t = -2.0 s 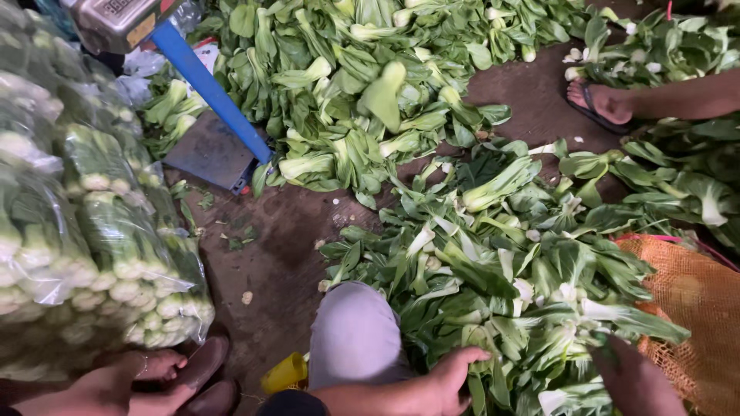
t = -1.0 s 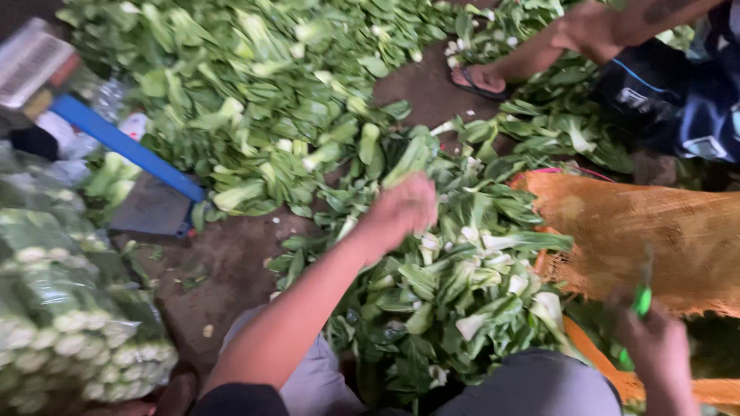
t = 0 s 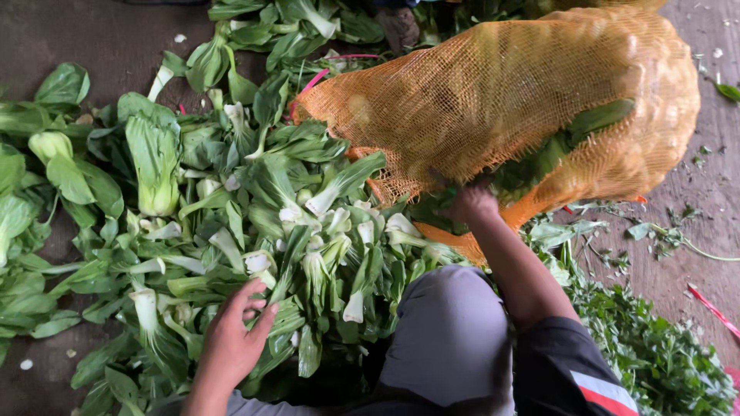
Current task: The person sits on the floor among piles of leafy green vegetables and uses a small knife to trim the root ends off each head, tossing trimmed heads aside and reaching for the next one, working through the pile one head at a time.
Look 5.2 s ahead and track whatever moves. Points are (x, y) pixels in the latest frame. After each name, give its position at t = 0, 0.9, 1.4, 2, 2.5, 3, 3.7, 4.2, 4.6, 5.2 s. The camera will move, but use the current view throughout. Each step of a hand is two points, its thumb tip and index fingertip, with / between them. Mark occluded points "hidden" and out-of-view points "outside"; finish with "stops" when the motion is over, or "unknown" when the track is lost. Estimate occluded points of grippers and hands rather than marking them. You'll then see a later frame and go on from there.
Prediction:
small knife with green handle: (503, 257) (508, 218) (441, 286) (354, 374) outside outside outside outside outside outside
large bok choy head with thick base: hidden (463, 224) (286, 373) outside outside outside outside outside outside outside
left hand: (275, 310)/(259, 282) (244, 398)/(225, 361) outside/(229, 392) (256, 413)/(206, 393) outside outside outside outside outside outside
right hand: (432, 214)/(461, 178) (484, 232)/(479, 219) (293, 386)/(289, 340) (337, 410)/(347, 345) outside outside outside outside outside outside/(285, 409)

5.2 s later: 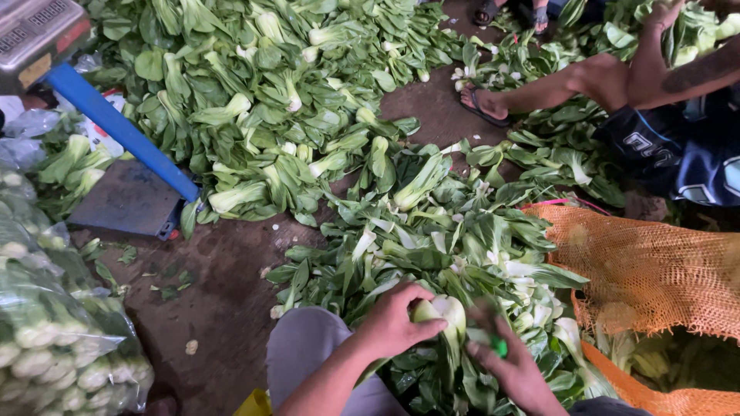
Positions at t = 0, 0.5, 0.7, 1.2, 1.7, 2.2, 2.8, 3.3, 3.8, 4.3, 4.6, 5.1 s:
small knife with green handle: (497, 342) (506, 321) (504, 322) (543, 302) (513, 298) (539, 285) (490, 313) (454, 357) (536, 333) (512, 362) (535, 355) (475, 326)
large bok choy head with thick base: (443, 329) (470, 337) (464, 341) (429, 340) (417, 344) hidden hidden hidden hidden hidden hidden hidden
pale green bok choy head: hidden hidden hidden hidden hidden hidden hidden (472, 308) (482, 314) (466, 303) (424, 304) (411, 346)
left hand: (443, 326)/(431, 299) (416, 241)/(382, 207) (439, 323)/(442, 298) (433, 333)/(438, 323) (408, 319)/(413, 317) (272, 122)/(278, 106) (406, 279)/(402, 261) (421, 290)/(414, 272) (426, 265)/(431, 278) (460, 317)/(455, 272) (428, 312)/(426, 280) (432, 338)/(436, 305)
right hand: (472, 344)/(478, 308) (481, 336)/(486, 312) (474, 340)/(474, 312) (512, 308)/(506, 294) (493, 308)/(496, 294) (525, 286)/(541, 275) (477, 329)/(497, 299) (478, 364)/(453, 324) (518, 330)/(520, 313) (487, 372)/(492, 355) (517, 347)/(520, 336) (447, 335)/(455, 303)

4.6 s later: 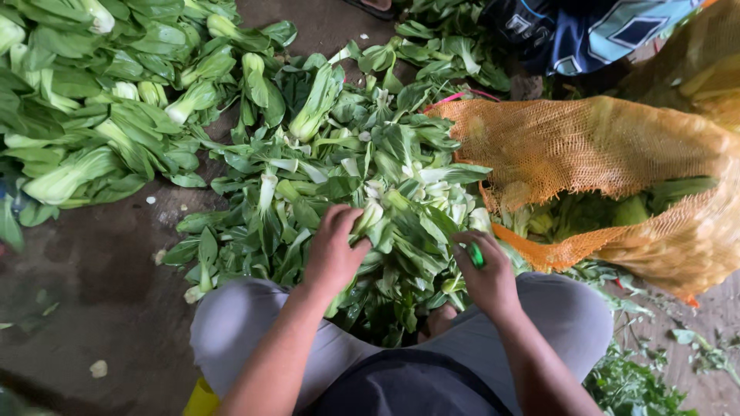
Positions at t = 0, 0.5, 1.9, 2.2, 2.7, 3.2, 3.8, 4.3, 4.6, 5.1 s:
small knife with green handle: (474, 252) (418, 245) (416, 261) (408, 256) (407, 258) (398, 257) (415, 250) (428, 244) (436, 240) (422, 266)
pale green bok choy head: (361, 237) (361, 285) (345, 290) (347, 271) (351, 263) (345, 290) (372, 292) hidden hidden hidden
slender bok choy head: hidden hidden hidden hidden hidden hidden hidden hidden (408, 224) (363, 248)
left hand: (367, 243)/(357, 211) (380, 270)/(375, 234) (364, 276)/(373, 256) (367, 259)/(354, 234) (362, 272)/(365, 241) (358, 273)/(367, 257) (346, 264)/(352, 257) (254, 132)/(259, 119) (384, 249)/(371, 221) (378, 261)/(354, 234)
right hand: (457, 250)/(458, 238) (395, 263)/(394, 228) (386, 283)/(381, 245) (380, 276)/(389, 238) (392, 278)/(383, 234) (404, 273)/(395, 248) (407, 248)/(418, 216) (426, 249)/(432, 242) (415, 254)/(419, 235) (420, 273)/(409, 246)

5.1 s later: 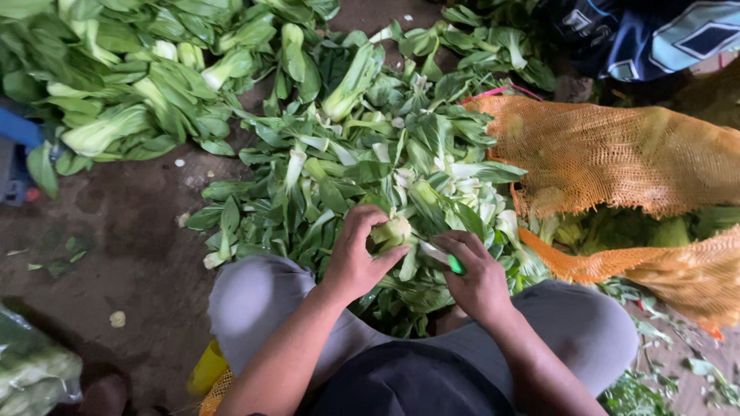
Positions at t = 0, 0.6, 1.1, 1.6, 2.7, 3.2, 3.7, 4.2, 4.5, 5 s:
small knife with green handle: (447, 260) (435, 249) (428, 255) (437, 243) (413, 264) (426, 266) (435, 239) (451, 231) (461, 227) (477, 219)
slender bok choy head: (391, 235) (391, 255) (384, 263) (381, 284) (374, 265) (369, 268) (367, 281) (283, 38) hidden hidden
left hand: (404, 249)/(384, 220) (403, 273)/(384, 239) (398, 276)/(386, 243) (388, 257)/(391, 235) (386, 270)/(385, 238) (385, 266)/(386, 239) (384, 245)/(381, 232) (205, 48)/(273, 44) outside (402, 232)/(400, 222)
right hand: (444, 267)/(437, 239) (429, 260)/(429, 245) (407, 269)/(404, 242) (404, 266)/(402, 240) (412, 274)/(410, 252) (402, 273)/(407, 252) (423, 256)/(426, 235) (439, 223)/(454, 206) (444, 242)/(450, 207) (464, 226)/(470, 211)

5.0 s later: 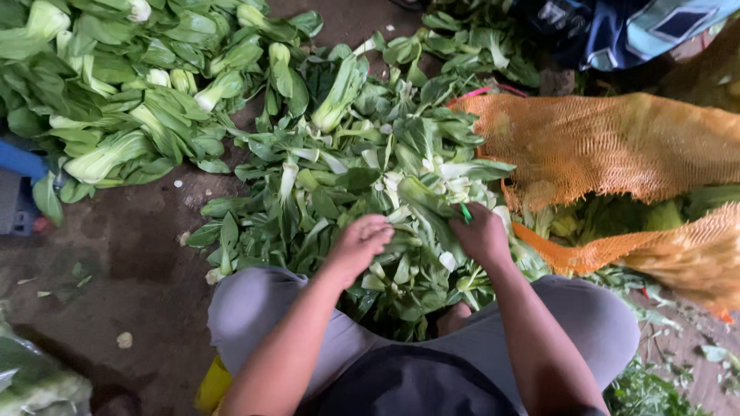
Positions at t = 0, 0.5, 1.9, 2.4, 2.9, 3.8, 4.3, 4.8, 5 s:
small knife with green handle: (465, 211) (448, 255) (429, 266) (450, 246) (439, 268) (422, 273) (457, 231) (483, 205) (430, 237)
bok choy head with dark leaves: (428, 208) (396, 233) (391, 266) (391, 269) (408, 277) (390, 278) (406, 275) hidden hidden
left hand: (392, 229)/(390, 221) (407, 248)/(384, 214) (408, 278)/(390, 239) (401, 273)/(388, 239) (372, 208)/(349, 176) (404, 287)/(406, 264) (375, 243)/(383, 243) (214, 76)/(246, 35) (278, 163)/(281, 149)
right hand: (452, 219)/(457, 204) (450, 266)/(444, 241) (412, 283)/(405, 238) (429, 260)/(429, 224) (410, 287)/(414, 248) (433, 285)/(420, 256) (442, 239)/(444, 228) (469, 210)/(478, 203) (419, 244)/(428, 217)

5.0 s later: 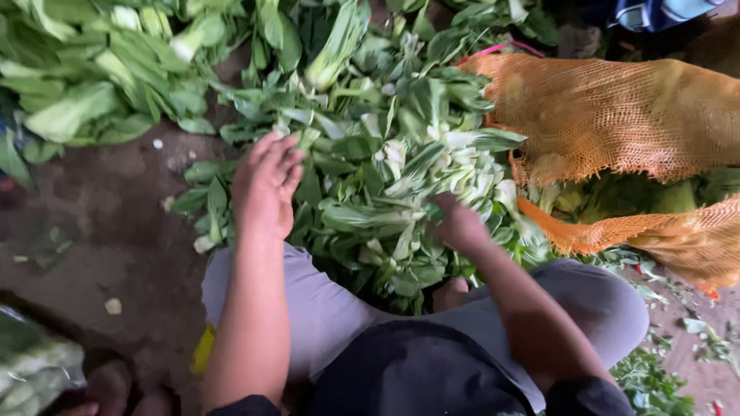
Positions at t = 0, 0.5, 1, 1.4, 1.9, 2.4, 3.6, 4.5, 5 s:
small knife with green handle: (432, 213) (437, 143) (474, 154) (509, 163) (498, 151) (486, 140) (442, 202) (444, 207) (449, 207)
handful of loose bok choy leaves: (387, 216) (389, 131) hidden hidden hidden hidden hidden hidden hidden
long pale bok choy head: (336, 49) (336, 49) (336, 49) (336, 49) (345, 33) (366, 8) (353, 159) (340, 130) (339, 141)
left hand: (272, 136)/(275, 118) (233, 135)/(231, 124) (239, 136)/(237, 124) (313, 88)/(301, 75) (341, 48)/(322, 21) (392, 38)/(373, 6) (398, 165)/(403, 157) (404, 182)/(372, 164) (410, 199)/(394, 168)
right hand: (421, 219)/(431, 191) (416, 163)/(431, 135) (406, 190)/(419, 146) (486, 171)/(494, 144) (517, 179)/(524, 163) (463, 141)/(475, 114) (414, 216)/(453, 154) (417, 217)/(436, 160) (420, 215)/(431, 168)

